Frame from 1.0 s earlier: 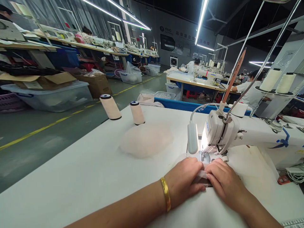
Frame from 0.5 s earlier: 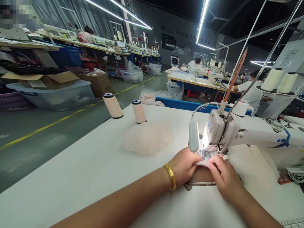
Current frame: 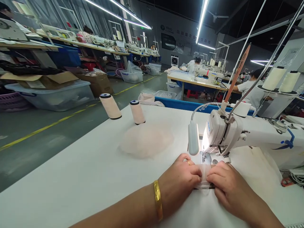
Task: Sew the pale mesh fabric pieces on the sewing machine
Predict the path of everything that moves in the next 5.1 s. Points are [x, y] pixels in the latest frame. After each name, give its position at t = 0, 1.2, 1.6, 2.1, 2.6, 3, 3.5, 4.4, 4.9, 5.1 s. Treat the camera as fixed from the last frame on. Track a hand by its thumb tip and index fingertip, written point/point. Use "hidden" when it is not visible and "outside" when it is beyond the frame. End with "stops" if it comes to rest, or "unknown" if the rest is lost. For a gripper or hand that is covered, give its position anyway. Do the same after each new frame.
pale sheer mesh fabric piece: [205, 175] [203, 171] [203, 168] [204, 165] [207, 172] [210, 170] [205, 168] [206, 168] [206, 161] [205, 158]
left hand: [191, 181]/[198, 190] [196, 171]/[199, 177] [194, 164]/[197, 172] [194, 162]/[197, 169] [199, 165]/[194, 168] [197, 174]/[192, 179] [198, 176]/[201, 179] [198, 175]/[201, 179] [197, 167]/[200, 173] [197, 164]/[200, 169]
right hand: [218, 184]/[207, 188] [216, 177]/[202, 175] [216, 174]/[202, 170] [216, 172]/[203, 169] [220, 166]/[209, 162] [228, 164]/[219, 167] [215, 177]/[205, 179] [217, 174]/[204, 173] [217, 174]/[206, 177] [216, 170]/[205, 171]

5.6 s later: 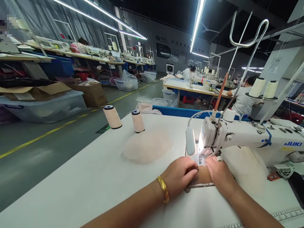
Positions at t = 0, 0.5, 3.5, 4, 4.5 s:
pale sheer mesh fabric piece: [202, 161] [199, 195] hidden hidden hidden
pale sheer mesh fabric piece: hidden hidden [236, 160] [238, 162] [208, 200]
left hand: [196, 173]/[197, 176] [206, 197]/[200, 185] unknown
right hand: [210, 161]/[205, 166] [205, 223]/[195, 227] [244, 165]/[237, 158] [245, 161]/[240, 160] unknown

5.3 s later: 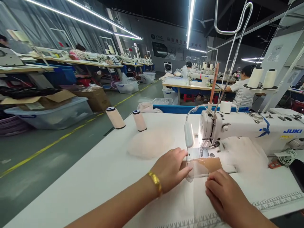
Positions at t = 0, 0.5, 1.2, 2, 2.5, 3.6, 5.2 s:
pale sheer mesh fabric piece: [197, 184] [199, 180] [200, 178] [201, 178] [201, 178] [203, 177] [203, 170]
left hand: [187, 168]/[184, 168] [195, 171]/[194, 169] [199, 166]/[197, 171] [200, 167]/[195, 170] [203, 168]/[199, 171] [199, 166]/[198, 173] [192, 168]/[197, 171]
right hand: [210, 188]/[208, 194] [205, 174]/[203, 165] [201, 164]/[204, 168] [203, 164]/[205, 171] [204, 164]/[205, 171] [208, 162]/[202, 164] [210, 167]/[207, 173]

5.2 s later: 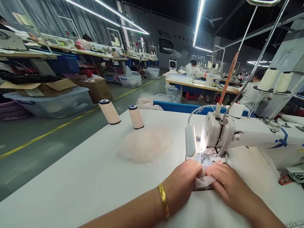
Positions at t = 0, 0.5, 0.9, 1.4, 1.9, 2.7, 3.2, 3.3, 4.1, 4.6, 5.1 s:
pale sheer mesh fabric piece: [204, 181] [207, 167] [205, 182] [203, 177] [203, 170] [203, 176] [203, 174] [203, 174] [204, 165] [203, 162] [201, 178]
left hand: [191, 177]/[197, 182] [199, 172]/[199, 178] [204, 182]/[199, 192] [199, 174]/[199, 184] [196, 169]/[203, 175] [192, 182]/[199, 187] [191, 182]/[198, 184] [192, 182]/[198, 185] [195, 165]/[197, 174] [197, 166]/[197, 166] [195, 174]/[193, 180]
right hand: [212, 178]/[208, 184] [215, 164]/[210, 170] [208, 181]/[214, 193] [208, 178]/[210, 187] [209, 174]/[205, 175] [206, 186]/[212, 191] [207, 181]/[206, 184] [207, 181]/[206, 185] [209, 172]/[205, 171] [210, 170]/[204, 167] [212, 177]/[207, 184]

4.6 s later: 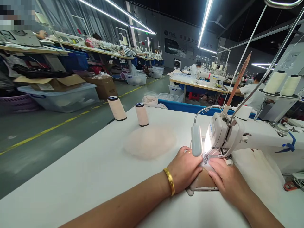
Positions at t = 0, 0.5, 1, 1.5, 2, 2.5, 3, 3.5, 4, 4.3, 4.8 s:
pale sheer mesh fabric piece: [206, 163] [204, 178] [207, 178] [208, 174] [207, 173] [207, 169] [207, 161] [203, 161] [193, 175] [190, 183] [201, 186]
left hand: [200, 166]/[200, 166] [199, 173]/[196, 180] [202, 176]/[201, 183] [197, 178]/[203, 182] [200, 178]/[202, 185] [196, 179]/[202, 183] [198, 167]/[202, 172] [198, 168]/[198, 159] [186, 171]/[187, 170] [183, 161]/[185, 162] [201, 172]/[199, 180]
right hand: [213, 171]/[207, 167] [216, 178]/[210, 184] [218, 178]/[210, 182] [219, 177]/[208, 178] [218, 178]/[208, 182] [217, 177]/[208, 182] [219, 174]/[206, 168] [219, 172]/[207, 167] [204, 197]/[188, 196] [198, 214]/[188, 220] [205, 178]/[204, 174]

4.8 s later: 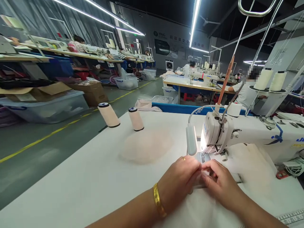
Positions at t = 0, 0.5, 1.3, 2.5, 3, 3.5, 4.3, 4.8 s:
pale sheer mesh fabric piece: [199, 184] [205, 181] stops
left hand: [198, 170]/[197, 178] [197, 171]/[201, 179] [197, 169]/[208, 170] [196, 167]/[208, 171] [195, 166]/[207, 171] [195, 168]/[201, 176] [196, 171]/[209, 169] [197, 168]/[207, 170]
right hand: [203, 175]/[201, 172] [208, 171]/[206, 178] [208, 171]/[206, 179] [208, 172]/[205, 178] [208, 172]/[206, 179] [208, 173]/[206, 174] [209, 172]/[210, 179] [208, 171]/[210, 179]

